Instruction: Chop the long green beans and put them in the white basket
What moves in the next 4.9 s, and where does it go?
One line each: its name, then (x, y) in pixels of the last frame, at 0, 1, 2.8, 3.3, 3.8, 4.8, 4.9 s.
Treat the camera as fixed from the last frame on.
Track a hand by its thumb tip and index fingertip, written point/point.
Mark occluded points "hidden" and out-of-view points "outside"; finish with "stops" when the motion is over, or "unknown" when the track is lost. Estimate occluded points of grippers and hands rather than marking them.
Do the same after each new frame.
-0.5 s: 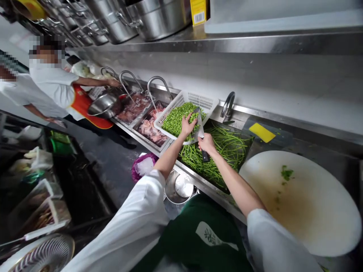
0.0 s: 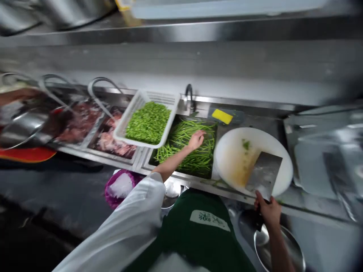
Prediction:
steel cleaver: (263, 181) (209, 145) (263, 176) (266, 170) (289, 176) (289, 180) (288, 180)
bunch of long green beans: hidden hidden hidden (201, 130) (218, 138) (250, 154) (250, 154)
right hand: (254, 190)/(260, 199) (209, 161)/(212, 163) (262, 197)/(266, 205) (266, 191)/(268, 196) (288, 193)/(288, 196) (287, 197)/(285, 197) (287, 197)/(285, 197)

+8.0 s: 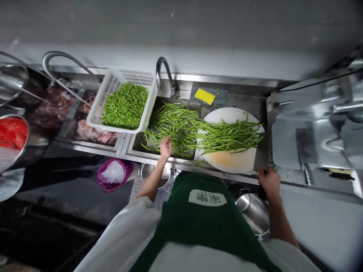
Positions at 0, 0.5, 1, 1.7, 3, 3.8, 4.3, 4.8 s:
steel cleaver: hidden (268, 154) (269, 149) stops
left hand: (169, 141)/(171, 137) (203, 122)/(206, 124) (197, 132)/(196, 127) unknown

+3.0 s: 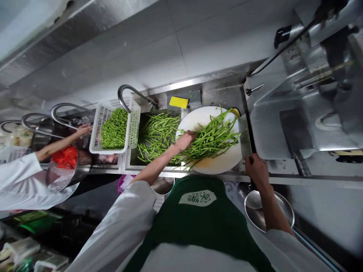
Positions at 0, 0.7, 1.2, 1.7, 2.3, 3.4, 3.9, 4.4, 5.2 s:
steel cleaver: (246, 141) (246, 141) (246, 142) (245, 141) (243, 139) (244, 132) (245, 134) (247, 133) (248, 134)
bunch of long green beans: (210, 140) (212, 139) (212, 137) (212, 137) (208, 138) (202, 139) (201, 140) stops
left hand: (192, 138)/(195, 141) (198, 149)/(197, 149) (163, 168)/(165, 163) (107, 192)/(106, 189) (210, 135)/(202, 120) (209, 149)/(209, 128) (230, 132)/(230, 128) (226, 121)/(230, 115) (227, 135)/(228, 134)

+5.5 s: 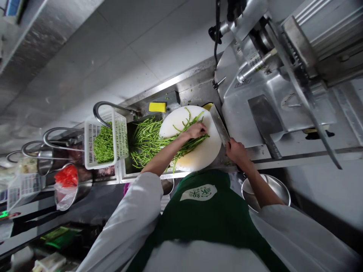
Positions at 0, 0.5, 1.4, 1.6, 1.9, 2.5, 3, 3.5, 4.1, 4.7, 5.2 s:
left hand: (204, 133)/(206, 134) (202, 135)/(205, 135) (145, 175)/(144, 178) (161, 171)/(163, 173) (188, 147)/(186, 146) (184, 148)/(186, 149) (177, 154)/(179, 152) (169, 150)/(174, 149) (172, 151)/(175, 150) (176, 155)/(177, 157) (174, 154)/(175, 155)

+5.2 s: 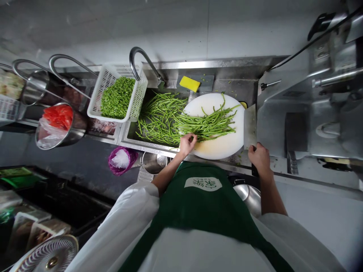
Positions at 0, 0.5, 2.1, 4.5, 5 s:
left hand: (196, 135)/(195, 137) (197, 144)/(198, 146) (206, 141)/(205, 141) (115, 163)/(118, 165) (91, 160)/(93, 158)

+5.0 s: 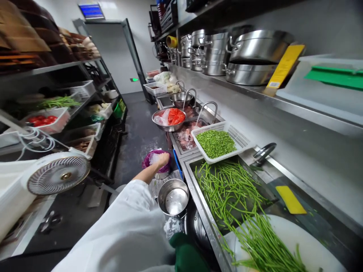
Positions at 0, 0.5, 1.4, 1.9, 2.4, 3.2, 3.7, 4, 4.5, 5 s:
bunch of long green beans: (264, 246) (264, 246) (264, 246) (257, 250) (254, 247) (254, 246) (252, 245) (252, 245) (251, 247) (251, 243)
left hand: (168, 157)/(169, 156) (245, 247)/(248, 249) outside outside outside outside outside outside outside outside

